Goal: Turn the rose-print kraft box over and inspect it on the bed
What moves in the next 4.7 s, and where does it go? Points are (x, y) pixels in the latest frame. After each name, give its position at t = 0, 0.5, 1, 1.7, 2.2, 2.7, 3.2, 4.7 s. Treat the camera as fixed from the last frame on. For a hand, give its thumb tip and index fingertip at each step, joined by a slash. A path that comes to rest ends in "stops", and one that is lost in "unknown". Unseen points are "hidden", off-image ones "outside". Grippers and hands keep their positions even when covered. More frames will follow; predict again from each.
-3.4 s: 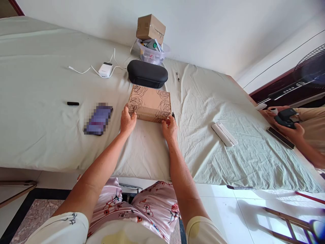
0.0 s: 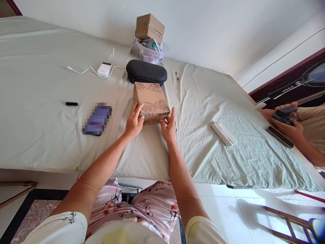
left hand: (143, 116)/(143, 105) (140, 116)/(136, 106) (140, 113)/(134, 104) (151, 121)/(140, 104) (143, 117)/(139, 103) (142, 114)/(141, 104) (150, 118)/(134, 99) (154, 124)/(138, 101)
right hand: (160, 120)/(171, 107) (157, 123)/(159, 115) (157, 120)/(160, 114) (153, 121)/(170, 109) (164, 120)/(165, 114) (166, 117)/(166, 112) (149, 125)/(150, 125) (152, 126)/(155, 112)

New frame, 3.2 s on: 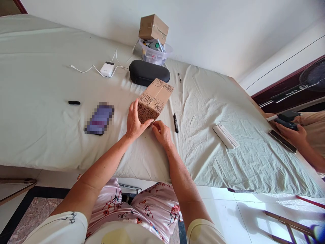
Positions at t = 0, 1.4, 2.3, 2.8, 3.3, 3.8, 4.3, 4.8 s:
rose-print kraft box: (154, 100) (159, 104) (163, 109) (161, 108) (156, 106) stops
left hand: (152, 119)/(137, 100) (156, 125)/(140, 102) (152, 125)/(142, 100) (146, 117)/(138, 98) (139, 110)/(136, 103) (135, 109)/(137, 106) (151, 120)/(155, 112) (144, 116)/(148, 111)
right hand: (151, 125)/(152, 126) (154, 127)/(157, 113) (177, 118)/(187, 108) unknown

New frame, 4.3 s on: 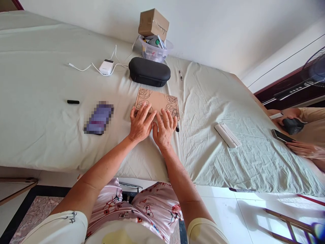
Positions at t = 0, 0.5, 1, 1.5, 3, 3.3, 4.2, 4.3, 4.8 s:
rose-print kraft box: (157, 108) (157, 107) (154, 106) (149, 103) (150, 103) (150, 102) (154, 106) stops
left hand: (151, 119)/(156, 111) (144, 115)/(148, 110) (135, 108)/(136, 103) (146, 115)/(146, 107) (143, 113)/(144, 108) (153, 121)/(151, 112) (136, 113)/(142, 113) (135, 112)/(140, 110) (136, 113)/(134, 103)
right hand: (157, 122)/(157, 112) (166, 120)/(164, 113) (174, 118)/(173, 114) (156, 126)/(152, 122) (157, 124)/(154, 117) (158, 123)/(154, 115) (175, 119)/(176, 111) (173, 120)/(175, 111) (167, 122)/(170, 115)

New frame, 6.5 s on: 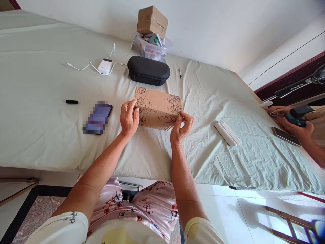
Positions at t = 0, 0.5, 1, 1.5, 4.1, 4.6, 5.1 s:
rose-print kraft box: (158, 108) (157, 108) (157, 107) (156, 104) (155, 102) (157, 101) (155, 105)
left hand: (137, 108)/(136, 99) (147, 116)/(153, 107) (149, 118)/(157, 109) (138, 111)/(141, 101) (143, 112)/(130, 97) (139, 111)/(130, 97) (143, 114)/(145, 107)
right hand: (181, 117)/(180, 113) (172, 118)/(170, 111) (161, 119)/(157, 110) (171, 119)/(170, 109) (163, 121)/(172, 110) (172, 117)/(181, 110) (166, 118)/(164, 110)

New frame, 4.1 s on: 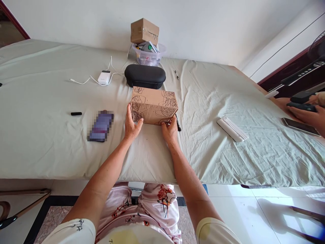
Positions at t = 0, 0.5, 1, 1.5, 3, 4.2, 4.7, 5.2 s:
left hand: (142, 117)/(128, 104) (138, 116)/(128, 104) (142, 118)/(144, 111) (146, 122)/(151, 113) (145, 123)/(147, 114) (144, 124)/(135, 108) (140, 125)/(138, 121) (137, 118)/(136, 111)
right hand: (163, 124)/(171, 112) (171, 119)/(178, 111) (165, 121)/(162, 113) (160, 122)/(158, 113) (167, 121)/(165, 112) (161, 124)/(165, 113) (159, 123)/(164, 114) (161, 120)/(171, 109)

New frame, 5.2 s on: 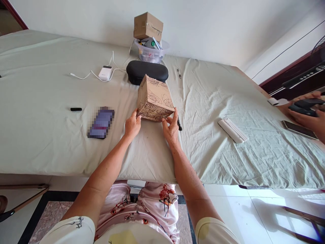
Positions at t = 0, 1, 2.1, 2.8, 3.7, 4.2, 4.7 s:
rose-print kraft box: (155, 99) (148, 102) (153, 101) (154, 99) (149, 103) (152, 102) (152, 102)
left hand: (139, 116)/(137, 109) (141, 114)/(142, 106) (145, 116)/(142, 104) (141, 122)/(140, 110) (139, 113)/(142, 107) (142, 116)/(149, 110) (141, 116)/(148, 110)
right hand: (163, 118)/(173, 108) (166, 121)/(172, 108) (158, 122)/(169, 107) (156, 124)/(162, 112) (164, 117)/(175, 109) (155, 121)/(157, 110) (164, 118)/(166, 109)

